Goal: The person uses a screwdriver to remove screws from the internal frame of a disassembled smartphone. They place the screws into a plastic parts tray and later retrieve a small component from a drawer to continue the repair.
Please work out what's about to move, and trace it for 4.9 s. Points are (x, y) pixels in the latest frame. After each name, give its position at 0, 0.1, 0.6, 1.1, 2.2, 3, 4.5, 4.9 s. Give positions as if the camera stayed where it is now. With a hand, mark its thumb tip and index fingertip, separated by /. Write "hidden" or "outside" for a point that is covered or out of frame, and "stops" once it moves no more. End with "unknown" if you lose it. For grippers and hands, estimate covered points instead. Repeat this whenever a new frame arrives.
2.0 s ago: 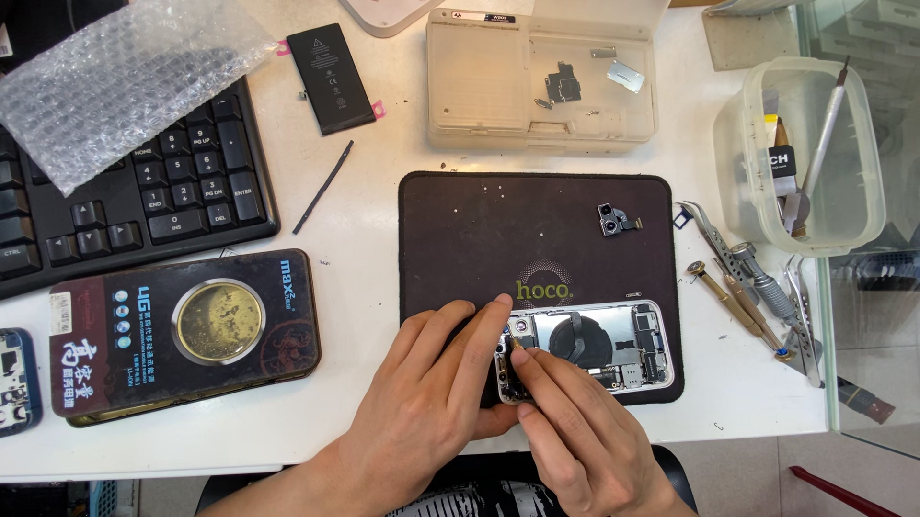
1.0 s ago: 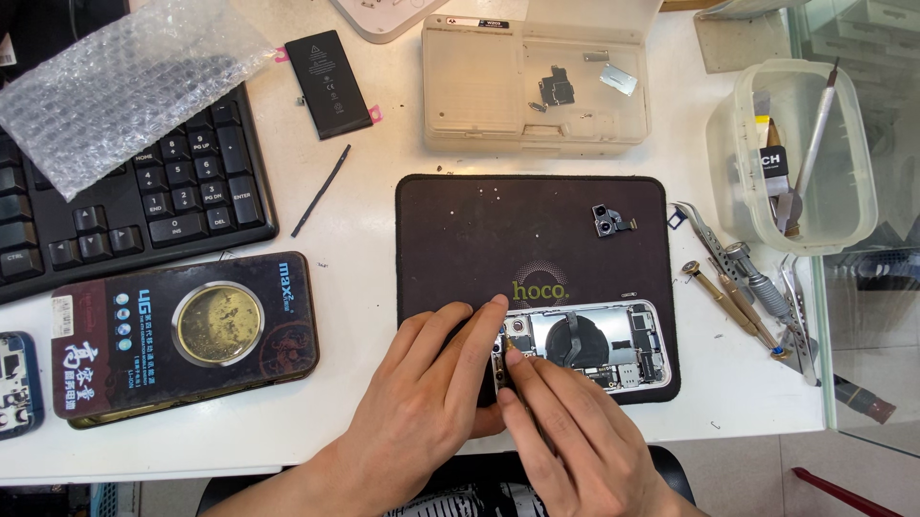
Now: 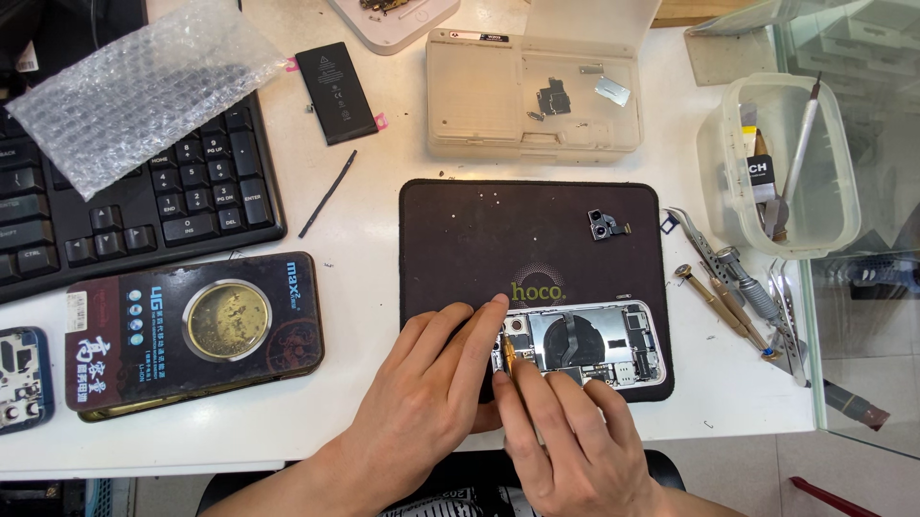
gold screwdriver with red band: (509, 358) (512, 364) (509, 359) (509, 354) (750, 387) (675, 422) (707, 322) (644, 329)
left hand: (503, 407)/(494, 300) (503, 408)/(494, 300) (497, 399)/(495, 297) (499, 403)/(497, 301) (509, 410)/(498, 302) (541, 427)/(561, 387) (536, 428)/(562, 395) (535, 431)/(553, 391)
right hand: (506, 408)/(505, 377) (507, 403)/(505, 375) (504, 408)/(503, 376) (509, 404)/(510, 375) (752, 382)/(721, 340) (656, 399)/(647, 366) (710, 337)/(718, 314) (632, 336)/(631, 306)

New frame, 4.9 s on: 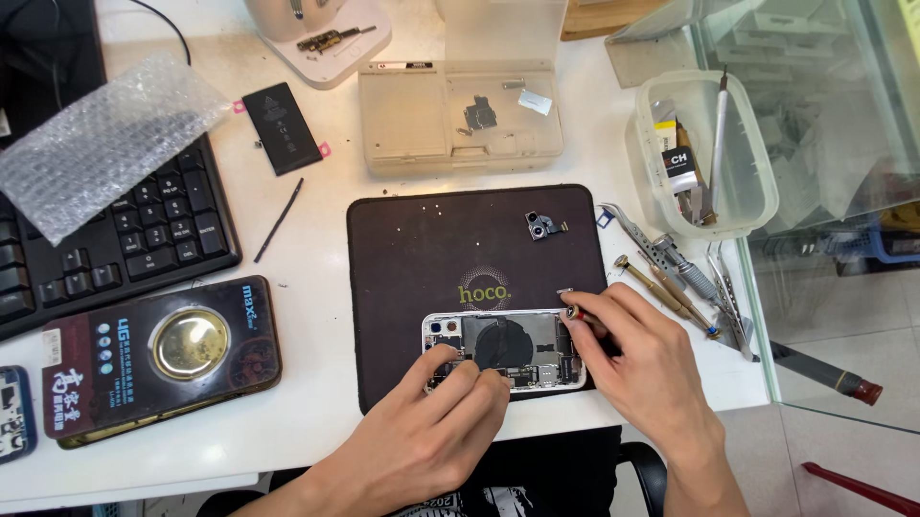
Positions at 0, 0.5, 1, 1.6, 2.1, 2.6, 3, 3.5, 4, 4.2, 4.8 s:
opened white smartphone frame: (503, 352) (476, 347) (480, 336) (481, 317) (477, 305) (472, 306) (473, 306) (475, 302) stops
gold screwdriver with red band: (584, 317) (569, 385) (601, 337) (595, 299) (539, 359) (488, 349) (488, 350) (505, 393) (504, 389) (504, 388) (606, 393)
left hand: (479, 423)/(493, 383) (418, 410)/(446, 361) (444, 395)/(442, 348) (456, 413)/(435, 331) (448, 404)/(441, 352) (446, 402)/(440, 356) (430, 404)/(444, 357) (428, 405)/(445, 363) (432, 405)/(449, 363) (432, 406)/(449, 363) (433, 415)/(447, 362)
right hand: (573, 326)/(570, 296) (566, 394)/(558, 363) (582, 335)/(574, 305) (582, 301)/(575, 285) (522, 369)/(516, 345) (479, 359)/(483, 346) (476, 360)/(481, 347) (490, 395)/(471, 361) (492, 388)/(471, 358) (493, 387)/(473, 358) (582, 356)/(574, 329)

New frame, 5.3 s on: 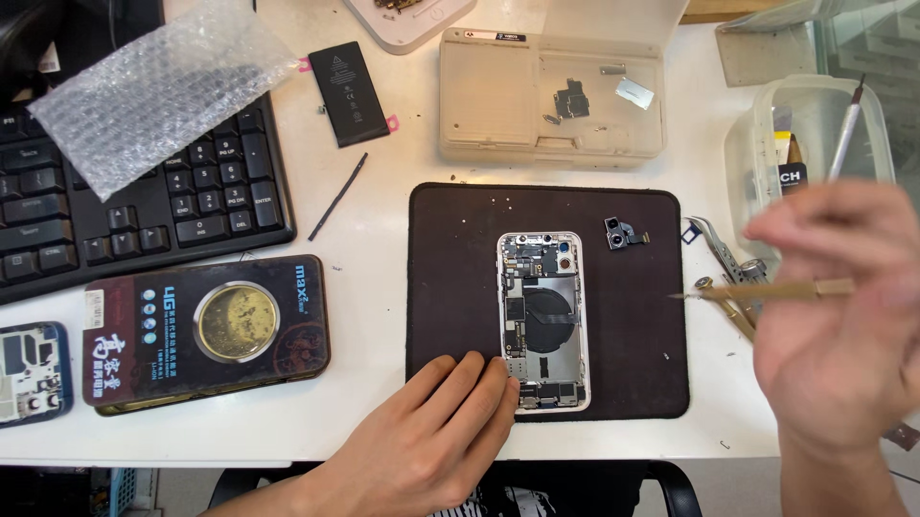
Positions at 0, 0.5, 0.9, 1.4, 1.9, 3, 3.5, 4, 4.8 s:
gold screwdriver with red band: (783, 290) (583, 169) (544, 174) (569, 183) (699, 325) (711, 364) (595, 388) (588, 395) (570, 402)
left hand: (490, 438)/(505, 387) (481, 427)/(497, 382) (487, 421)/(495, 385) (485, 431)/(500, 388) (488, 420)/(503, 379) (490, 425)/(508, 380) (487, 431)/(508, 380) stops
right hand: (811, 268)/(767, 245) (561, 176)/(607, 104) (523, 195)/(566, 98) (549, 201)/(596, 105) (683, 329)/(765, 267) (684, 361)/(789, 312) (582, 402)/(628, 358) (570, 403)/(615, 369) (567, 416)/(568, 402)

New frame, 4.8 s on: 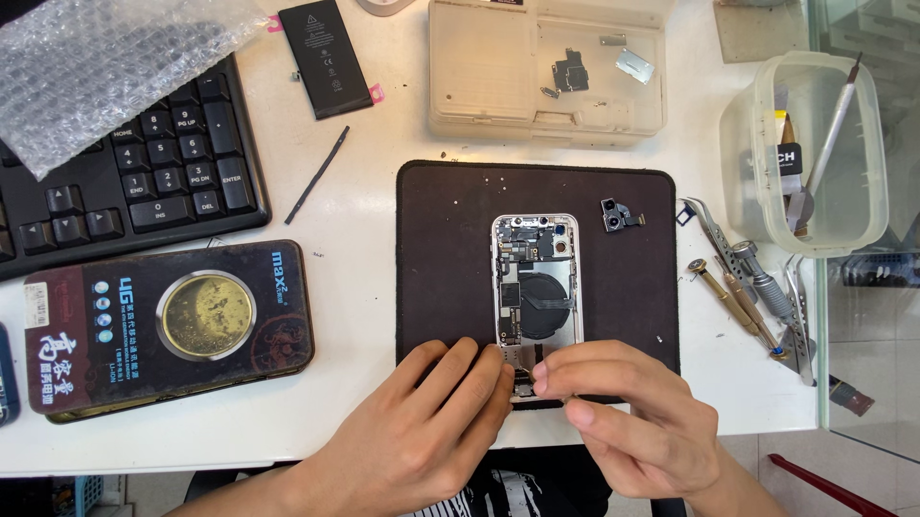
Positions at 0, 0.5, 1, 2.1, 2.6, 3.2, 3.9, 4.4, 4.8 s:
gold screwdriver with red band: (572, 396) (568, 390) (582, 392) (584, 386) (587, 388) (665, 324) (630, 319) (591, 386) (591, 387)
left hand: (479, 426)/(498, 375) (479, 426)/(499, 377) (479, 424)/(499, 380) (477, 427)/(499, 374) (476, 432)/(497, 377) (480, 426)/(497, 373) (467, 419)/(485, 361) (480, 427)/(508, 369) (486, 428)/(508, 374)
right hand: (567, 408)/(573, 399) (543, 406)/(585, 384) (574, 399)/(640, 370) (576, 391)/(632, 364) (584, 392)/(644, 367) (667, 320)/(741, 252) (633, 326)/(691, 257) (584, 393)/(623, 356) (580, 395)/(615, 359)

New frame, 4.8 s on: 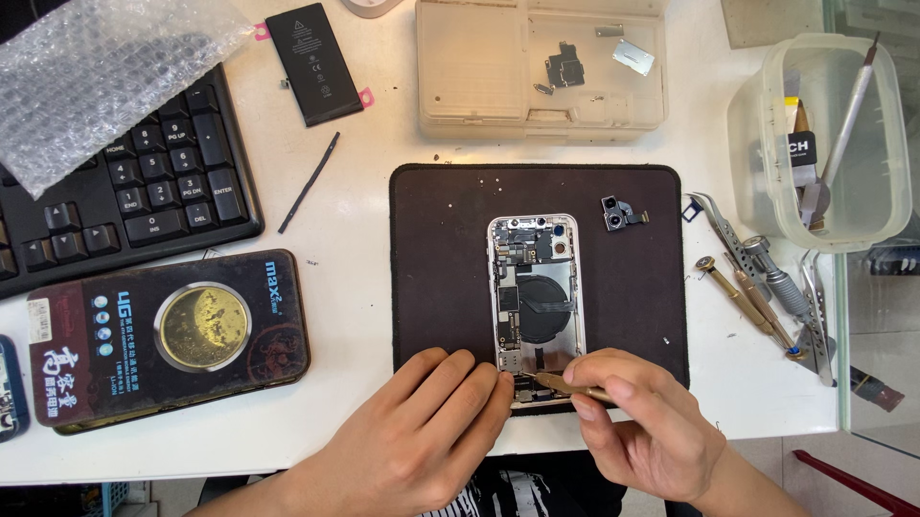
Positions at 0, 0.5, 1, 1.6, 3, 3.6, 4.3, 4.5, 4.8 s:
gold screwdriver with red band: (588, 392) (578, 396) (577, 374) (588, 359) (587, 346) (600, 347) stops
left hand: (480, 434)/(502, 379) (470, 446)/(495, 389) (486, 407)/(498, 373) (480, 417)/(502, 380) (509, 412)/(510, 385) (491, 418)/(511, 385) (512, 415)/(517, 392) stops
right hand: (579, 399)/(610, 363) (564, 400)/(598, 373) (568, 384)/(627, 331) (585, 365)/(631, 304) (594, 351)/(610, 290) (607, 348)/(633, 290) stops

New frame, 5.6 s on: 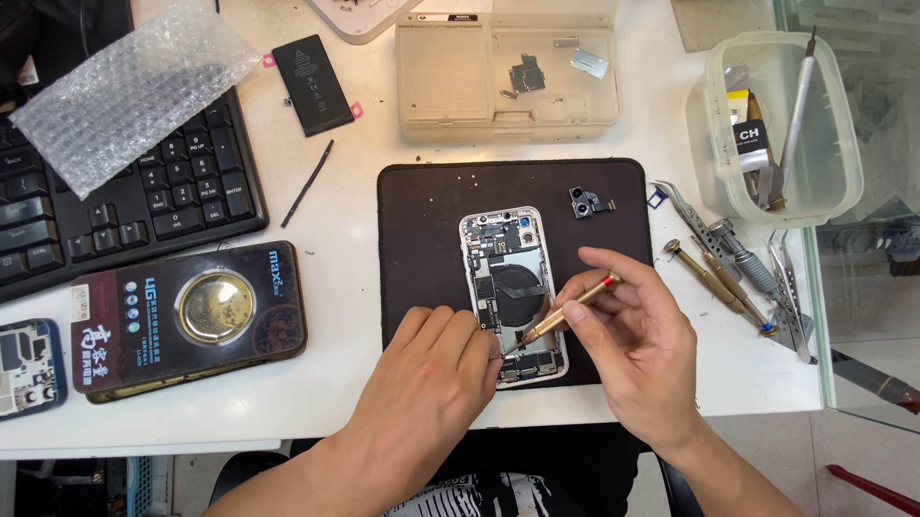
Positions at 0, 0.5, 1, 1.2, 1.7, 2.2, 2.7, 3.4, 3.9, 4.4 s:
gold screwdriver with red band: (562, 314) (570, 365) (538, 378) (540, 401) (542, 388) (526, 369) (543, 356) (569, 317) stops
left hand: (492, 366)/(484, 362) (490, 372)/(487, 360) (490, 370)/(487, 360) (490, 369)/(485, 363) (489, 370)/(484, 364) (489, 365)/(484, 358) (497, 377)/(489, 353) (466, 392)/(483, 364) (463, 399)/(490, 358) (494, 388)/(492, 356)
right hand: (573, 312)/(587, 254) (569, 364)/(600, 333) (545, 394)/(555, 382) (532, 418)/(523, 410) (512, 397)/(530, 386) (519, 391)/(534, 352) (528, 367)/(553, 324) (569, 324)/(597, 256) (572, 325)/(595, 256) (578, 318)/(602, 252)

